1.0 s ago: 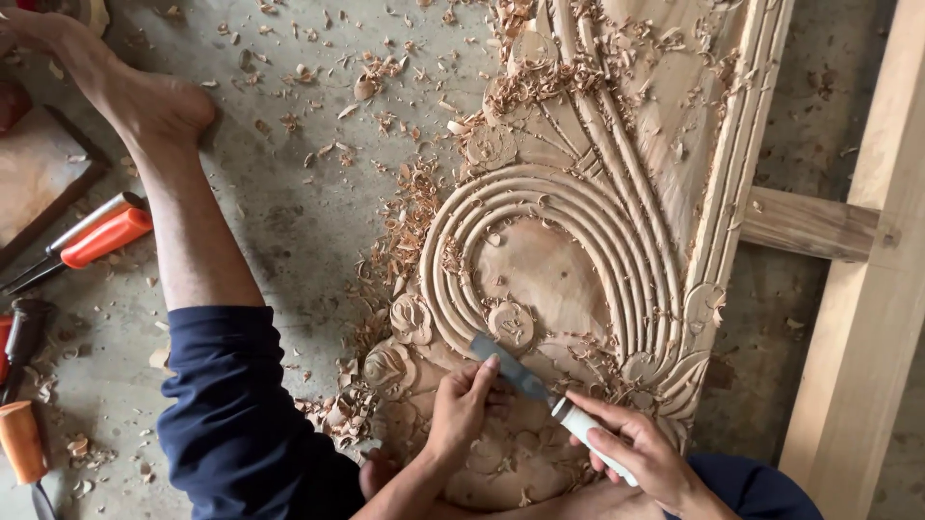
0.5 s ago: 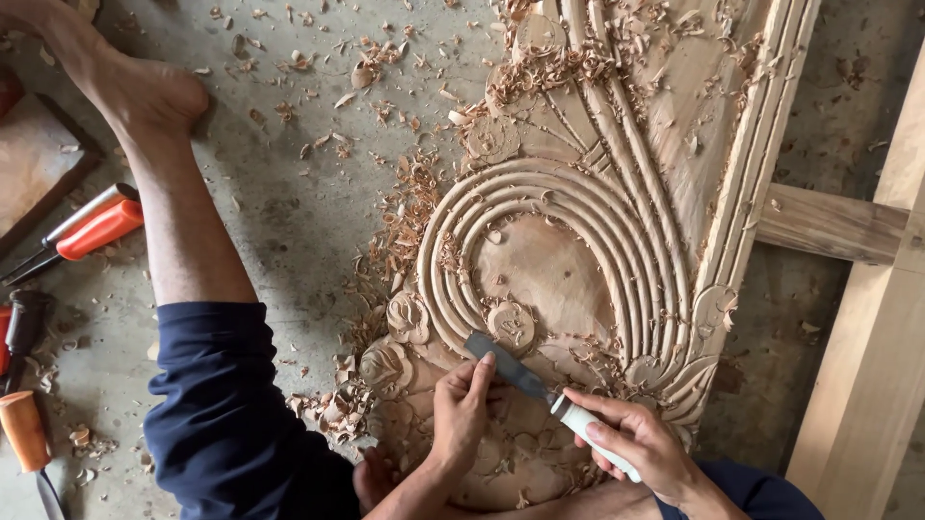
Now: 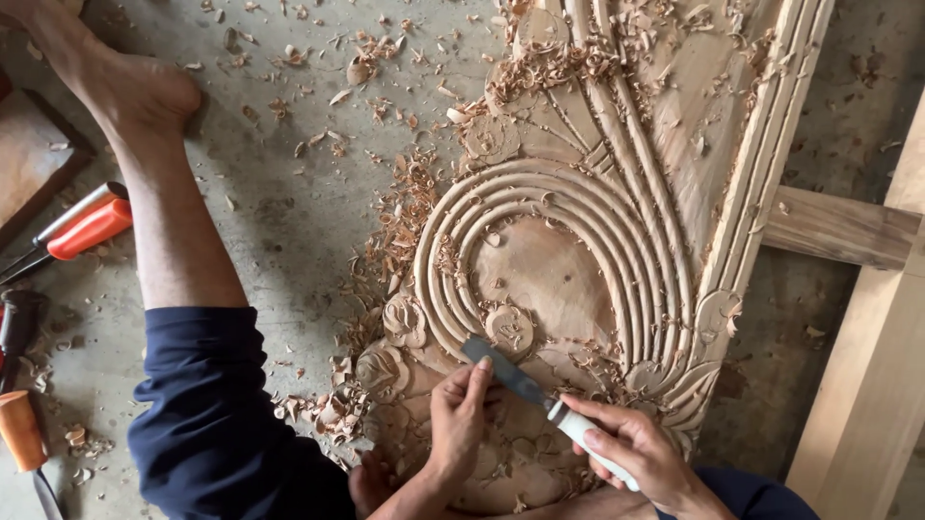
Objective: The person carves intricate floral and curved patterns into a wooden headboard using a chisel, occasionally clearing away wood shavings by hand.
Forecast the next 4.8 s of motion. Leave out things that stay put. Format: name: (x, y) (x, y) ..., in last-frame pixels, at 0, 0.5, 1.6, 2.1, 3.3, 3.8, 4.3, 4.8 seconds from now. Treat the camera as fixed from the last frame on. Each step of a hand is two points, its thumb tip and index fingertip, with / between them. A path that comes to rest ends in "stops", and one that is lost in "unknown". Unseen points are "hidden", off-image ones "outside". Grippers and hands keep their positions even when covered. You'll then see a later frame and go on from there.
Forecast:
white-handled chisel: (554, 409) (546, 414) (562, 380) (535, 398) (562, 380) (563, 392) (537, 403) (519, 417)
left hand: (485, 365)/(501, 381) (483, 368)/(495, 377) (499, 357)/(502, 370) (476, 353)/(487, 354) (493, 354)/(498, 359) (495, 360)/(497, 377) (475, 359)/(478, 367) (459, 362)/(468, 370)
right hand: (591, 438)/(571, 401) (583, 452)/(562, 407) (607, 397)/(578, 371) (568, 427)/(548, 392) (602, 398)/(571, 371) (604, 411)/(574, 383) (574, 430)/(548, 395) (552, 459)/(533, 414)

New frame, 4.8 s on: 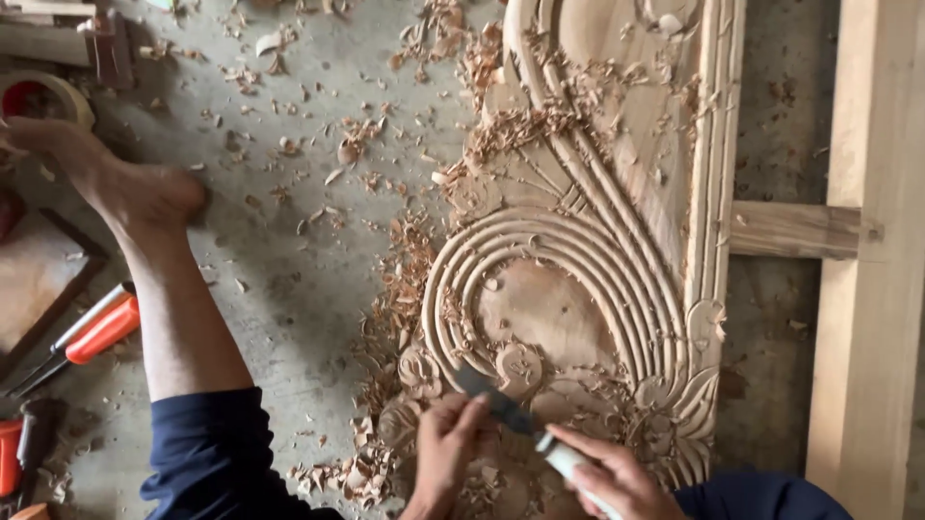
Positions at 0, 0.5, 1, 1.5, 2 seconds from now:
white-handled chisel: (542, 441) (565, 441) (560, 442) (492, 421) (543, 440)
left hand: (477, 397)/(487, 403) (504, 403)/(513, 416) (501, 404)/(511, 414) (446, 383)/(465, 386) (495, 399)/(505, 410)
right hand: (579, 476)/(555, 436) (601, 475)/(578, 433) (594, 475)/(571, 434) (526, 459)/(511, 416) (576, 482)/(556, 438)

